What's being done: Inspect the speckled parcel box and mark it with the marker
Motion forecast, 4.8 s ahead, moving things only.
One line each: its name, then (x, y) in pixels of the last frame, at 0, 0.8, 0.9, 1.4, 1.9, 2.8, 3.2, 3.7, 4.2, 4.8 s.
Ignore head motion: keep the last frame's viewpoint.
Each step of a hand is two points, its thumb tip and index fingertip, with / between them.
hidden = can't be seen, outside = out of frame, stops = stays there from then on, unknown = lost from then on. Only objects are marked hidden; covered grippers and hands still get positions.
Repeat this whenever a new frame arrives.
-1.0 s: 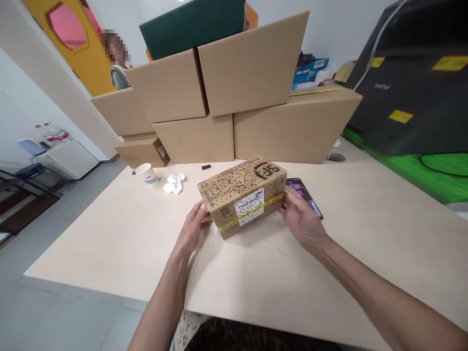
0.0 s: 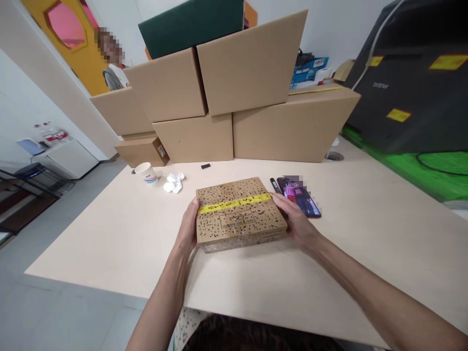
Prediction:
speckled parcel box with yellow tape: (238, 214) (246, 208) (244, 204) (234, 190) (242, 187) (231, 193) (254, 186) (244, 188) (236, 188) (239, 184)
left hand: (200, 197)/(207, 192) (207, 217)/(197, 189) (203, 206)/(194, 190) (188, 202)/(198, 185) (185, 211)/(189, 183) (191, 203)/(192, 188) (207, 205)/(212, 196) (207, 212)/(202, 188) (210, 210)/(197, 185) (201, 213)/(187, 182)
right hand: (271, 195)/(263, 194) (286, 188)/(280, 184) (283, 188)/(278, 187) (286, 190)/(276, 183) (309, 184)/(292, 175) (300, 188)/(280, 179) (312, 217)/(305, 183) (295, 195)/(289, 174) (279, 193)/(270, 185) (302, 183)/(288, 175)

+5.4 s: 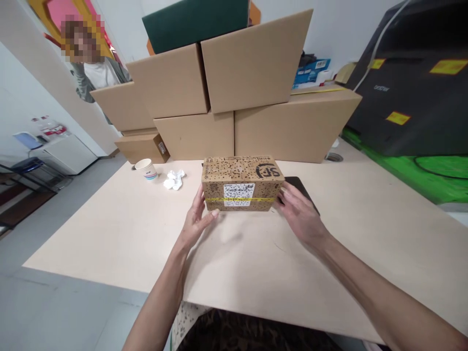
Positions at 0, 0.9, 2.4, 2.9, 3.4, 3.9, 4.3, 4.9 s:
speckled parcel box with yellow tape: (242, 184) (243, 194) (249, 185) (248, 179) (249, 177) (241, 168) (236, 177) (241, 176)
left hand: (216, 211)/(206, 182) (206, 208)/(195, 183) (210, 179)/(213, 175) (216, 192)/(210, 174) (211, 192)/(206, 168) (219, 196)/(200, 165) (205, 187)/(197, 166) (214, 195)/(197, 167)
right hand: (283, 189)/(275, 178) (299, 186)/(289, 178) (285, 192)/(283, 179) (288, 191)/(283, 190) (297, 180)/(283, 182) (289, 186)/(261, 192) (287, 189)/(266, 199) (308, 186)/(289, 180)

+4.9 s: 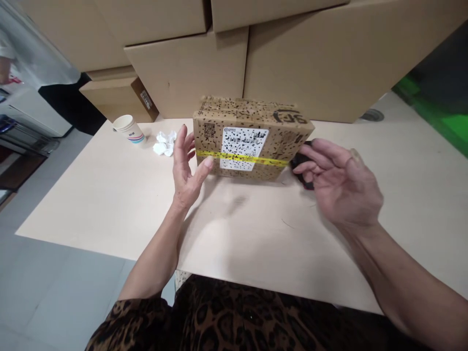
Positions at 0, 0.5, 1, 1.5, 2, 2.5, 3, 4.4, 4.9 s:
speckled parcel box with yellow tape: (250, 138) (258, 146) (280, 150) (273, 130) (279, 127) (275, 111) (262, 149) (261, 139) (245, 145)
left hand: (211, 166)/(187, 125) (217, 161)/(202, 128) (230, 159)/(237, 154) (212, 153)/(215, 148) (227, 165)/(229, 153) (240, 180)/(243, 152) (252, 195)/(253, 149) (235, 175)/(236, 147) (231, 169)/(205, 136)
right hand: (351, 154)/(318, 144) (338, 169)/(332, 137) (309, 187)/(343, 139) unknown

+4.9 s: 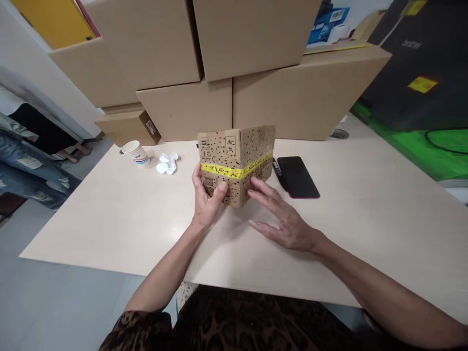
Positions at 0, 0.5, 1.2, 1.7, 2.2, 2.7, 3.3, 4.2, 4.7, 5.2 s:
speckled parcel box with yellow tape: (235, 164) (235, 158) (247, 170) (244, 167) (232, 171) (220, 174) (219, 178) (211, 179) stops
black marker pen: (279, 173) (279, 173) (279, 173) (279, 173) (279, 173) (278, 164) (292, 150) (274, 139) (265, 138) (284, 145)
left hand: (225, 183)/(203, 157) (211, 176)/(195, 156) (203, 166)/(215, 171) (203, 178)/(207, 166) (199, 171)/(201, 167) (189, 167)/(196, 166) (193, 169)/(198, 171) (214, 182)/(213, 176) stops
right hand: (254, 220)/(252, 191) (264, 200)/(270, 170) (287, 166)/(271, 161) (277, 185)/(270, 164) (279, 175)/(275, 161) (277, 165)/(277, 167) (279, 155)/(282, 147) (257, 145)/(263, 153) (246, 145)/(255, 155) (263, 147)/(269, 157)

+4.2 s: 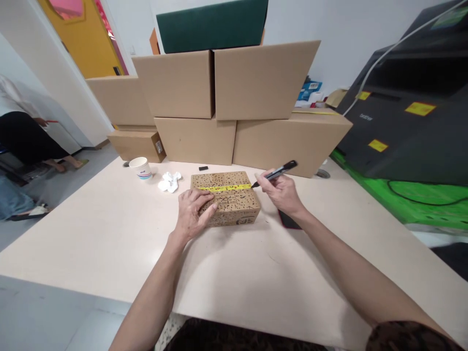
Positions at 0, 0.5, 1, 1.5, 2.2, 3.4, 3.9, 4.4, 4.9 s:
black marker pen: (274, 175) (268, 172) (283, 179) (287, 181) (268, 220) (258, 228) stops
smartphone with red edge: (289, 216) (289, 216) (289, 216) (289, 216) (289, 216) (283, 202) (257, 206) (252, 203) (253, 206)
left hand: (216, 204)/(215, 198) (217, 204)/(216, 199) (217, 204)/(216, 199) (217, 204)/(216, 198) (214, 201)/(216, 198) (256, 230)/(253, 209) (250, 228)/(241, 200) (246, 225)/(237, 198) (245, 224)/(235, 198)
right hand: (258, 176)/(262, 183) (249, 175)/(254, 184) (263, 178)/(267, 187) (264, 179)/(268, 188) (271, 216)/(257, 215) (287, 203)/(285, 193) (260, 209)/(257, 195) (256, 214)/(253, 194) (259, 215)/(254, 206)

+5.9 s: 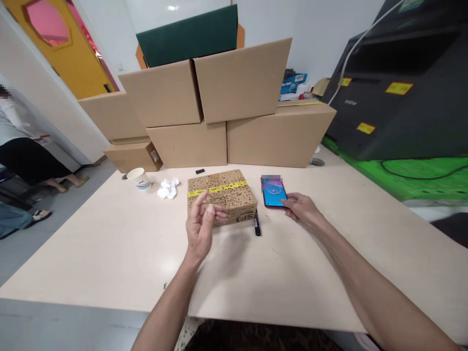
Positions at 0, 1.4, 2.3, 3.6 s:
speckled parcel box with yellow tape: (222, 196) (230, 193) (226, 204) (224, 199)
left hand: (211, 207)/(208, 191) (195, 201)/(189, 184) (191, 193)/(196, 194) (178, 190)/(189, 195)
right hand: (276, 198)/(282, 197) (265, 205)/(257, 195) (272, 200)/(260, 196) (274, 203)/(261, 200)

